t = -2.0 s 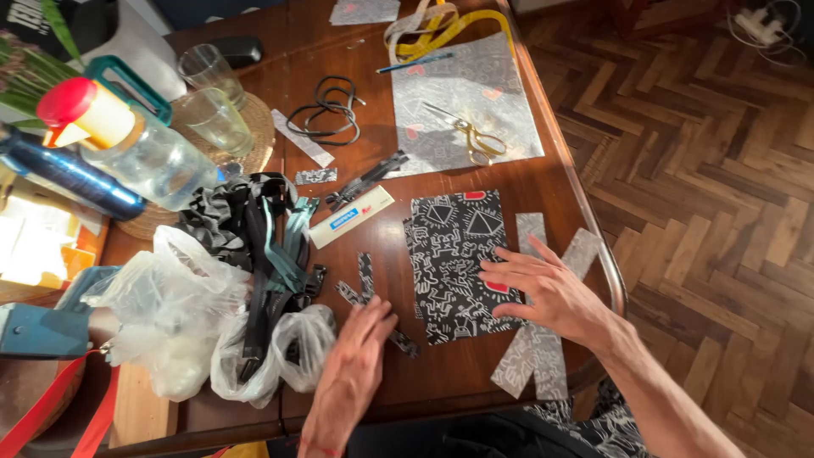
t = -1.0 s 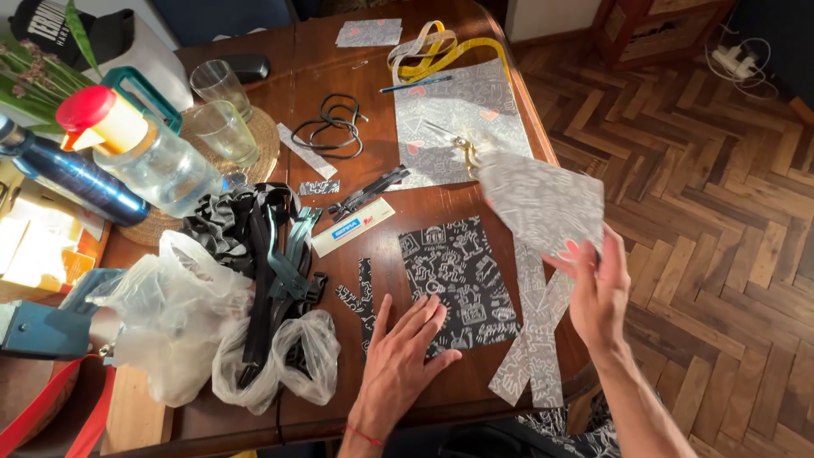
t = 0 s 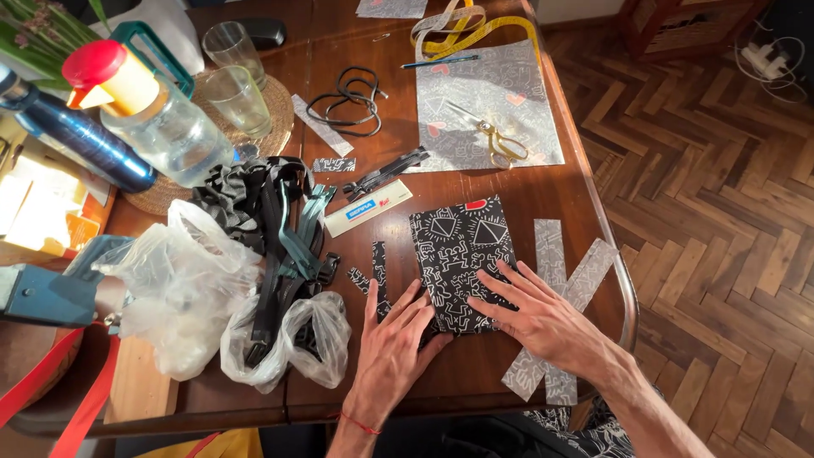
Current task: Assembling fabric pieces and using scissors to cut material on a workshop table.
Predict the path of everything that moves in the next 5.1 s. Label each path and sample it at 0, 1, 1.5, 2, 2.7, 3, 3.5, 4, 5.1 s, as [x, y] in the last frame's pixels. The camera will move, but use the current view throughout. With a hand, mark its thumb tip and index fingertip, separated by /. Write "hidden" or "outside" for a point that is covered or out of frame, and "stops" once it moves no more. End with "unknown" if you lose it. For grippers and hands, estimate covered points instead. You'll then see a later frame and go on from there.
short black zipper: [387, 173] [386, 172] [421, 166] [451, 206] stops
narrow black patterned fabric strip: [379, 280] [379, 280] [379, 280] [379, 280] [380, 229] [422, 207] [450, 184] [446, 195] [446, 196]
left hand: [450, 336]/[434, 315] [358, 186]/[337, 188] [411, 179]/[412, 177] [430, 215]/[429, 202] [366, 229]/[363, 210] [410, 212]/[408, 202] [409, 197]/[413, 196] [395, 208]/[403, 209] [404, 219]/[399, 219]
right hand: [500, 324]/[470, 296] [483, 344]/[461, 301] [478, 362]/[459, 316] [479, 359]/[459, 315] [484, 288]/[476, 290] [489, 176]/[441, 197] [483, 178]/[486, 166] [478, 184]/[482, 179] [477, 194]/[471, 189]

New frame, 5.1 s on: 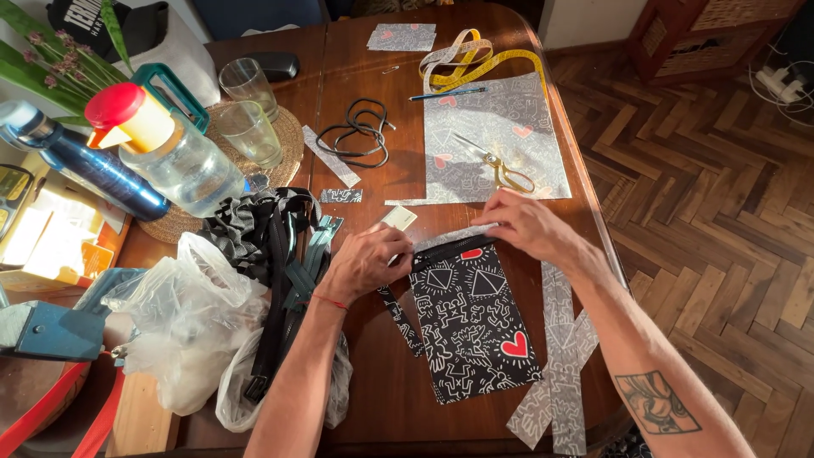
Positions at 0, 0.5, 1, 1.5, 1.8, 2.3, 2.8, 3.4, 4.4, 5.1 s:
short black zipper: [455, 248] [455, 248] [454, 258] [466, 253] [449, 242] [460, 236] [455, 223] [474, 222] [464, 216] [471, 215]
narrow black patterned fabric strip: [452, 235] [447, 238] [430, 240] [448, 218] [432, 232] [457, 224] [466, 219] [466, 201] [466, 197] [477, 201]
left hand: [410, 256]/[405, 256] [412, 259]/[415, 256] [417, 261]/[420, 253] [430, 259]/[421, 246] [433, 241]/[429, 220] [451, 216]/[438, 195] [448, 188]/[448, 185] [463, 191]/[462, 185] [454, 179]/[460, 175] [476, 208]/[462, 185]
right hand: [483, 232]/[477, 227] [477, 241]/[475, 239] [432, 259]/[431, 243] [452, 235]/[449, 228] [436, 247]/[439, 242] [427, 220]/[443, 221] [444, 201]/[455, 184] [455, 197]/[471, 181] [474, 211]/[479, 191] [454, 214]/[470, 208]

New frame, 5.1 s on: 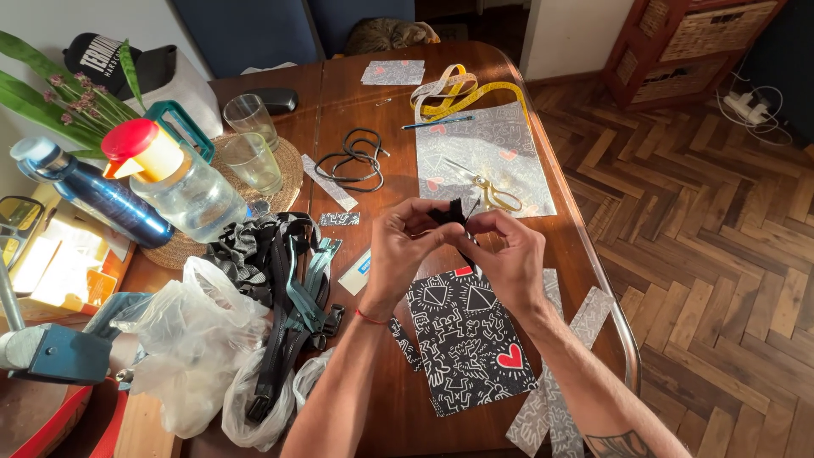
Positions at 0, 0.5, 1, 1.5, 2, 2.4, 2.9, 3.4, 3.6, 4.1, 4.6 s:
short black zipper: [463, 235] [459, 232] [461, 242] [470, 255] [451, 243] [456, 250] [442, 261] [430, 261] [432, 258] [451, 248] [451, 248]
narrow black patterned fabric strip: [468, 223] [459, 215] [458, 222] [460, 230] [442, 229] [452, 241] [439, 253] [422, 256] [419, 252] [434, 246] [434, 246]
narrow black patterned fabric strip: [403, 341] [403, 341] [403, 341] [403, 341] [403, 341] [403, 341] [403, 341] [403, 341] [403, 341] [398, 329] [420, 273]
left hand: [467, 229]/[454, 208] [461, 218]/[450, 207] [457, 217]/[448, 216] [449, 208]/[438, 206] [403, 216]/[393, 203] [415, 256]/[405, 244] [404, 272]/[404, 265] [406, 270]/[404, 259] [381, 289]/[388, 279] [380, 297]/[377, 291] [426, 271]/[419, 268]
right hand: [447, 236]/[461, 229] [450, 239]/[460, 219] [448, 246]/[458, 224] [446, 245]/[457, 233] [458, 250]/[462, 239] [474, 239]/[477, 229] [468, 249]/[470, 241] [430, 271]/[429, 258] [433, 267]/[435, 258] [387, 332]/[404, 305] [455, 268]/[443, 245]

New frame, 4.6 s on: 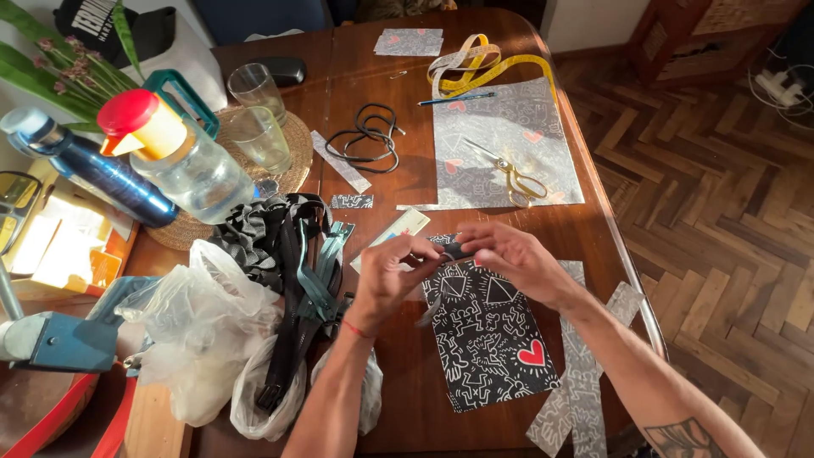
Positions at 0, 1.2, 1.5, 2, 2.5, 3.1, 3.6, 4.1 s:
narrow black patterned fabric strip: [439, 265] [464, 250] [470, 245] [495, 236] hidden hidden hidden hidden
wide patterned fabric strip with pale back: [581, 360] [581, 360] [581, 360] [591, 361] [593, 245] [578, 234] stops
left hand: [444, 261]/[437, 259] [431, 277]/[425, 274] [441, 261]/[438, 256] [481, 243]/[482, 242] [490, 254]/[491, 250] stops
right hand: [475, 259]/[462, 234] [501, 246]/[507, 235] [547, 240]/[551, 230] [560, 286]/[566, 282] [539, 243]/[532, 237] [513, 229]/[515, 226] stops

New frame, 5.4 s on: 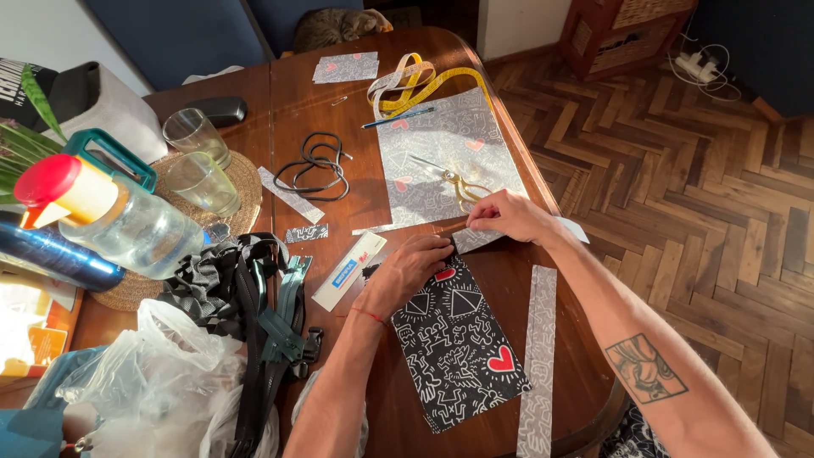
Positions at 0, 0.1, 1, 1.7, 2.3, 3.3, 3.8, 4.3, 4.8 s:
wide patterned fabric strip with pale back: [521, 228] [521, 229] [522, 231] [517, 233] [519, 244] [484, 232] [476, 223] [525, 248] [435, 222]
left hand: [449, 263]/[455, 253] [448, 262]/[454, 253] [443, 261]/[453, 253] [444, 255]/[461, 254] [436, 260]/[454, 241] [444, 263]/[447, 241] [465, 243]/[453, 234] [508, 227]/[465, 201] [437, 228]/[417, 252]
right hand: [468, 231]/[470, 226] [468, 234]/[470, 230] [467, 237]/[468, 231] [505, 257]/[491, 217] [550, 296]/[549, 268] [471, 250]/[473, 207] [467, 238]/[479, 215] [493, 213]/[503, 206] [472, 204]/[469, 215]

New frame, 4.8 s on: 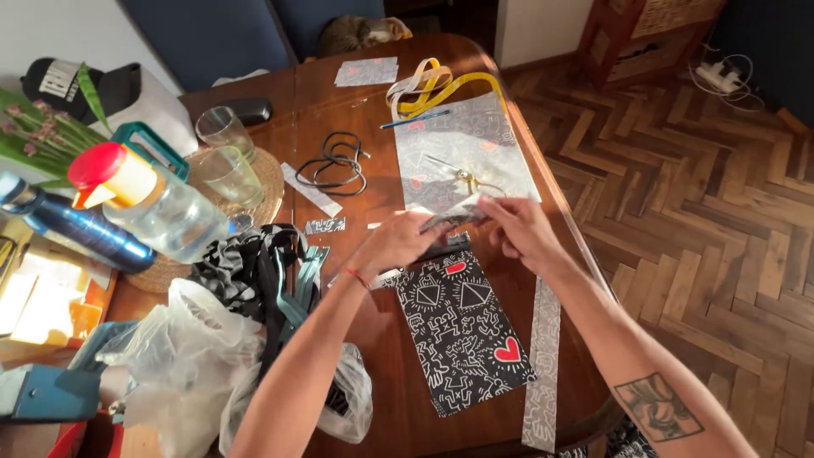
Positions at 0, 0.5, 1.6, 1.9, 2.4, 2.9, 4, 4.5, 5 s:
short black zipper: [439, 251] [439, 251] [439, 251] [435, 257] [425, 262] [429, 259] stops
wide patterned fabric strip with pale back: [448, 216] [405, 248] [536, 197] [520, 215] [519, 223] [524, 209] [517, 209] stops
left hand: [449, 224]/[430, 246] [422, 249]/[420, 259] [476, 237]/[475, 236] [463, 263]/[468, 254] [464, 260]/[468, 253] [466, 257]/[466, 253] [467, 257]/[460, 258] [466, 256]/[460, 257] [466, 255]/[467, 252]
right hand: [484, 201]/[481, 213] [471, 246]/[474, 243] [486, 239]/[490, 246] [484, 244]/[494, 261] [480, 249]/[496, 273] [479, 237]/[491, 249] [479, 240]/[511, 253] [469, 247]/[496, 250] [471, 249]/[498, 253]

